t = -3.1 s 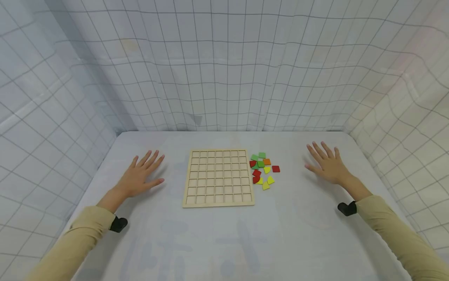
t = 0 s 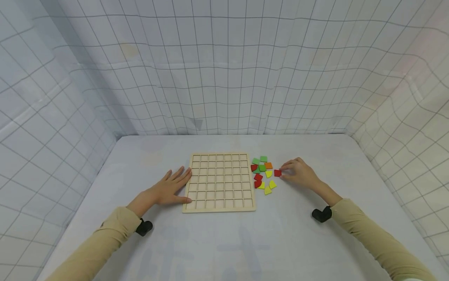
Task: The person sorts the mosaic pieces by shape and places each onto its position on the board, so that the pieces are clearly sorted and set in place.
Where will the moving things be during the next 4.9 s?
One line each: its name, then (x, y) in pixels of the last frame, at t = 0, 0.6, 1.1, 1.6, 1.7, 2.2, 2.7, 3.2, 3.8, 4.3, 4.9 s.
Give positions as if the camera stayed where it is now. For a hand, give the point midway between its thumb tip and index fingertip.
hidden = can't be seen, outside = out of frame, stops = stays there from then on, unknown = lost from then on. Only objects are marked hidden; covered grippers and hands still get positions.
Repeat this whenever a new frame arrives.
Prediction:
red square tile: (278, 173) (278, 172) (278, 170) (273, 165) (271, 165) (263, 162) (255, 159) (249, 158) (244, 156) stops
right hand: (274, 174) (274, 174) (273, 171) (268, 167) (266, 165) (258, 163) (251, 160) (244, 159) (239, 157) stops

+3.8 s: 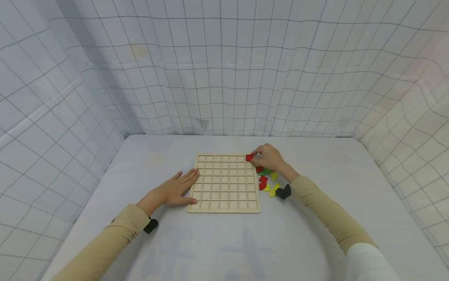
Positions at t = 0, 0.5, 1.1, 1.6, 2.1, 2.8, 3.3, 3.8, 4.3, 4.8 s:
right hand: (244, 158) (243, 158) (243, 159) (245, 158) (252, 158) (263, 160) (268, 164) (269, 168) stops

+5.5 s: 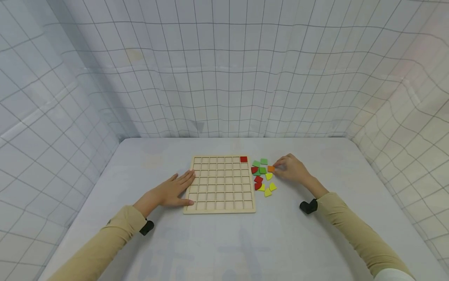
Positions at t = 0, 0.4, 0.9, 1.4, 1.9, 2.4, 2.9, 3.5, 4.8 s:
orange square tile: (271, 169) (272, 167) (270, 163) (261, 160) (252, 159) (245, 159) (240, 158) (237, 158) (236, 159)
right hand: (267, 170) (268, 169) (265, 164) (257, 162) (248, 160) (240, 160) (235, 160) (231, 159) (235, 157)

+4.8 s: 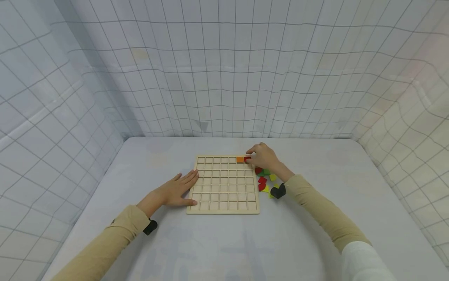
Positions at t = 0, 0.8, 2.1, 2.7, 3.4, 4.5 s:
right hand: (239, 158) (254, 155) (262, 162) (262, 163) (263, 163) (260, 159)

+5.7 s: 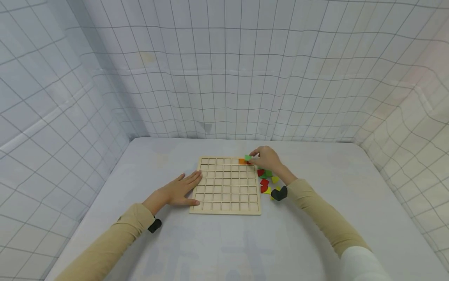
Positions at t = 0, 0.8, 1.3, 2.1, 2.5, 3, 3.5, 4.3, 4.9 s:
light green square tile: (248, 158) (238, 159) (235, 160) stops
right hand: (242, 159) (232, 159) (230, 161) (229, 162) (230, 161) (235, 160) (245, 160) (258, 164) (264, 170)

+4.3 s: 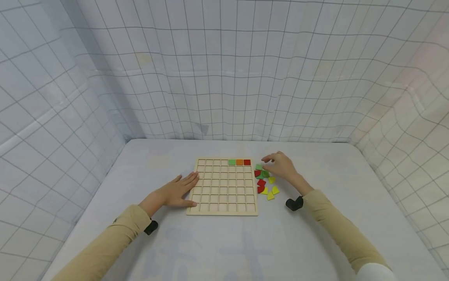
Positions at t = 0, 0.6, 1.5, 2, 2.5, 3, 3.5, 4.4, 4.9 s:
bright green square tile: (265, 174) (265, 174) (265, 174) (265, 174) (265, 173) (264, 170) (258, 166) (243, 161) (235, 160)
right hand: (255, 164) (261, 171) (260, 175) (259, 174) (260, 174) (258, 171) (252, 168) (237, 162) (228, 162)

